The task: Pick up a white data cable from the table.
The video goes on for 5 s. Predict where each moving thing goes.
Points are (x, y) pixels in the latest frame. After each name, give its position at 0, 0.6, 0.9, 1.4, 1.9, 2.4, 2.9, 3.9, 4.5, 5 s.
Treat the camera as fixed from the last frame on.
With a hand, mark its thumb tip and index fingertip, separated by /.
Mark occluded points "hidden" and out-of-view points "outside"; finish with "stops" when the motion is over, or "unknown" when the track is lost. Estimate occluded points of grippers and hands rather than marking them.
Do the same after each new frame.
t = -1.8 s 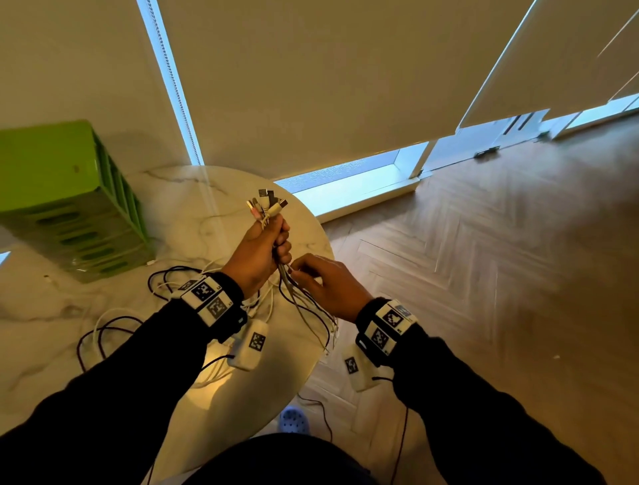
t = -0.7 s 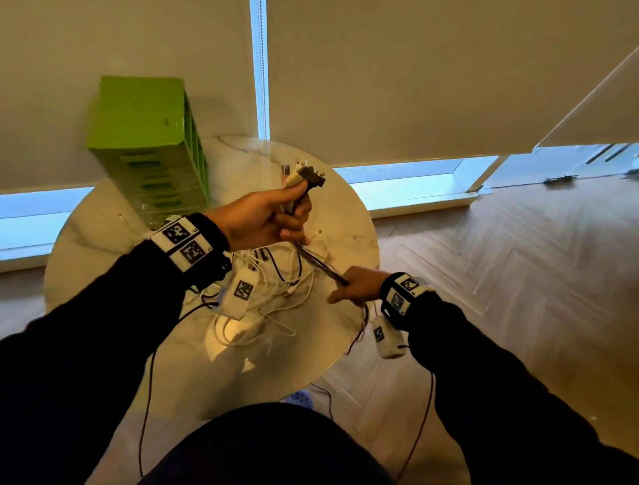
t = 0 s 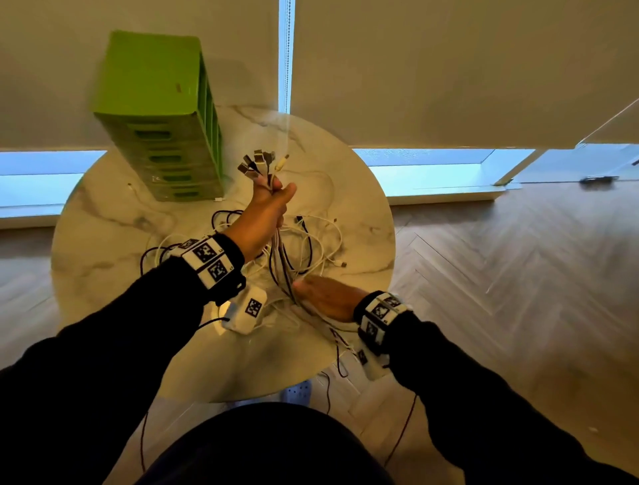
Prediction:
bundle of black and white cables: (281, 255) (277, 262) (279, 262) (265, 266) (250, 262) (261, 273) (225, 259) (227, 264) (180, 266) (212, 268)
white data cable: (329, 235) (324, 229) (338, 192) (294, 257) (266, 227) (273, 269) (246, 242) (235, 215) (229, 207) (219, 235)
left hand: (291, 186)/(278, 188) (283, 204)/(275, 209) (282, 203)/(275, 207) (271, 193)/(275, 213) (235, 189)/(236, 199) (240, 195)/(258, 208) (172, 158)/(197, 188) (202, 160)/(218, 190) (113, 149)/(148, 165) (194, 162)/(228, 197)
right hand: (292, 283)/(293, 306) (335, 257)/(337, 252) (361, 146)/(363, 159) (278, 230)/(293, 218) (286, 231)/(287, 240) (256, 227)/(255, 229) (271, 250)/(279, 265) (251, 224)/(265, 245) (273, 206)/(289, 220) (211, 199)/(206, 214)

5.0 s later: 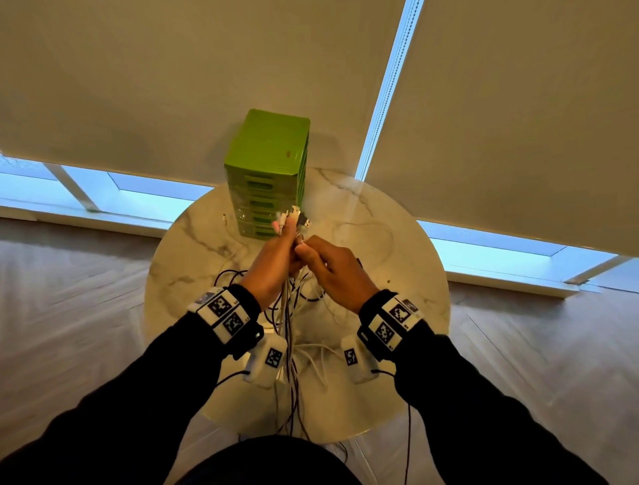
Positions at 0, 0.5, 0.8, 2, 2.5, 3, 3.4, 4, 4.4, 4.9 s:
bundle of black and white cables: (287, 305) (273, 306) (242, 285) (378, 331) (427, 376) (431, 352) (420, 342) (398, 331) (387, 321) (324, 293)
white data cable: (308, 280) (307, 281) (299, 250) (431, 331) (457, 412) (478, 393) hidden hidden hidden hidden
left hand: (297, 216)/(313, 247) (288, 228)/(286, 245) (222, 191)/(230, 203) (408, 267)/(408, 269) (468, 310)/(464, 313) (461, 282)/(457, 303) (451, 278)/(447, 299) (423, 262)/(427, 284) (408, 261)/(398, 281) (348, 212)/(340, 216)
right hand: (301, 247)/(294, 258) (308, 308)/(328, 322) (334, 272)/(343, 295) (430, 392)/(440, 363) (442, 416)/(458, 413) (509, 420)/(505, 397) (433, 349)/(427, 344) (426, 410)/(458, 366) (378, 375)/(399, 387) (298, 378)/(316, 339)

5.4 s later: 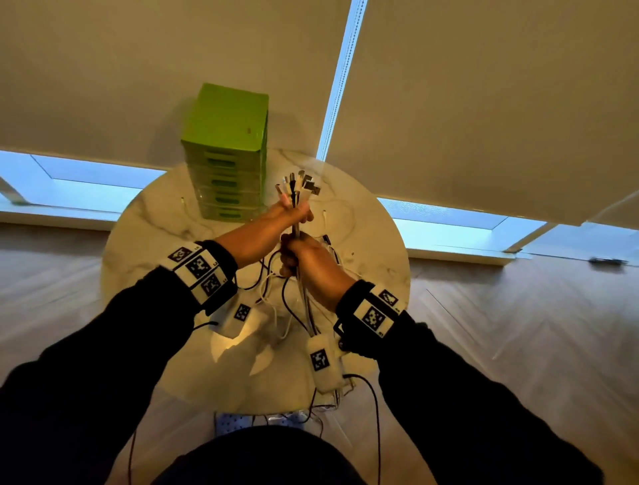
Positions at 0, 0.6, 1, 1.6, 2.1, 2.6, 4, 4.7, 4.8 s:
bundle of black and white cables: (301, 275) (96, 273) (137, 312) (222, 284) (256, 282) (268, 293) (253, 290) (251, 299) (249, 301)
white data cable: (356, 289) (356, 289) (356, 289) (356, 289) (356, 289) (348, 281) (276, 260) (274, 302) (272, 302)
left hand: (309, 197)/(320, 214) (121, 272)/(89, 290) (152, 335)/(139, 341) (214, 237)/(236, 239) (261, 213)/(258, 240) (280, 226)/(277, 247) (268, 229)/(271, 244) stops
right hand: (284, 242)/(281, 251) (124, 230)/(98, 252) (119, 265)/(132, 270) (218, 273)/(218, 273) (241, 300)/(254, 307) (340, 307)/(346, 297) (287, 275)/(287, 284) (273, 256)/(271, 266) (271, 257)/(268, 270)

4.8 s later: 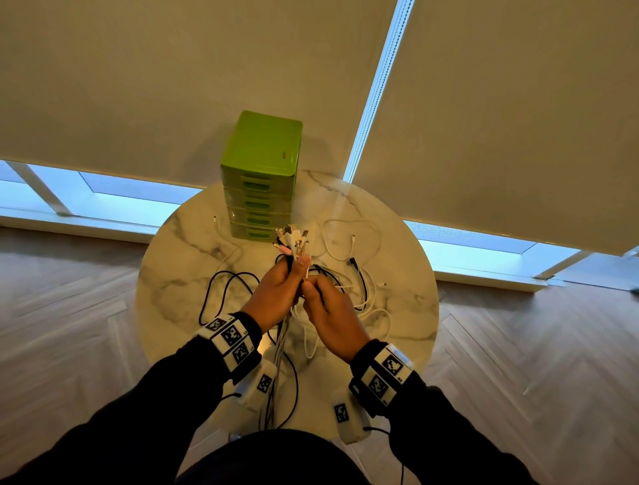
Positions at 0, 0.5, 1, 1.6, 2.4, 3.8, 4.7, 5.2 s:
bundle of black and white cables: (282, 328) (237, 284) (257, 312) (235, 298) (228, 327) (218, 284) (223, 291) (154, 183)
white data cable: (310, 335) (296, 303) (283, 246) (279, 292) (282, 252) (264, 292) (259, 270) (290, 184)
left hand: (306, 254)/(307, 272) (221, 183)/(234, 211) (266, 227)/(278, 250) (243, 209)/(253, 228) (241, 238)/(263, 260) (179, 187)/(197, 194) (213, 200)/(231, 221) (172, 176)/(189, 193)
right hand: (305, 283)/(300, 296) (312, 321)/(315, 341) (291, 249)/(291, 271) (278, 283)/(265, 283) (289, 245)/(284, 260) (290, 312)/(298, 337) (266, 273)/(275, 301) (315, 228)/(321, 254)

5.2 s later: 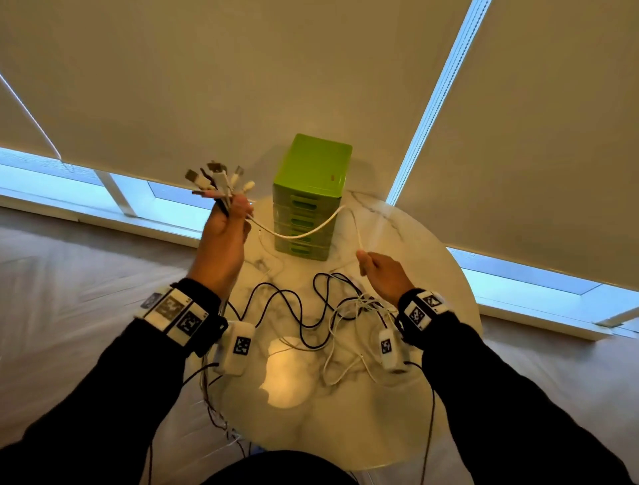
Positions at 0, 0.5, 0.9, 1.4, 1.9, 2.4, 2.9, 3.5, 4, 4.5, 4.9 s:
bundle of black and white cables: (222, 200) (195, 213) (96, 340) (66, 384) (40, 367) (70, 358) (61, 353) (99, 334) (127, 326) (154, 304) (203, 314)
white data cable: (344, 210) (314, 242) (175, 297) (113, 353) (132, 329) (69, 300) (91, 350) hidden hidden hidden hidden
left hand: (238, 195)/(250, 211) (214, 207)/(227, 215) (71, 233)/(78, 248) (68, 290)/(73, 292) outside/(15, 294) (37, 286)/(65, 288) (32, 283)/(53, 297) (65, 275)/(84, 266) (169, 329)/(148, 304) (169, 344)/(156, 342) (148, 272)/(193, 255)
right hand: (360, 250)/(363, 276) (292, 250)/(296, 257) (153, 322)/(156, 331) (127, 335)/(132, 315) (167, 340)/(177, 339) (69, 311)/(71, 295) (105, 340)/(99, 341) (73, 301)/(55, 308) (99, 277)/(100, 281) (136, 246)/(158, 250) (185, 274)/(173, 270)

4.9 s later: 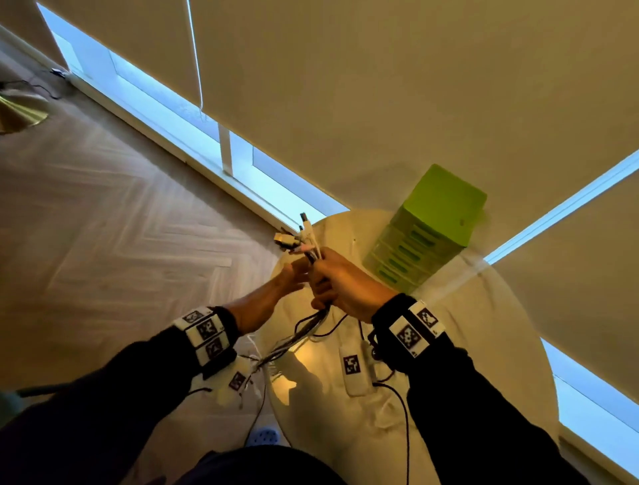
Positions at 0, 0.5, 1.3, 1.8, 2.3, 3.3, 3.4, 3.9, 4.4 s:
bundle of black and white cables: (316, 316) (324, 285) (305, 297) (304, 303) (307, 300) (344, 267) (351, 266) (372, 271) (350, 310)
white data cable: (353, 262) (353, 262) (353, 262) (354, 267) (344, 274) (413, 297) (403, 295) (382, 324) (356, 326)
left hand: (296, 261)/(325, 256) (335, 238)/(339, 265) (332, 243)/(326, 247) (333, 252)/(325, 260) (336, 237)/(337, 258) (375, 282)/(365, 273) (380, 276)/(373, 270) (391, 273)/(388, 297) (373, 226)/(370, 257)
right hand: (313, 271)/(304, 262) (305, 303)/(313, 298) (270, 329)/(288, 325) (359, 275)/(356, 284) (338, 283)/(343, 274) (423, 269)/(417, 260) (409, 275)/(398, 268) (385, 309)/(386, 314) (347, 335)/(348, 348)

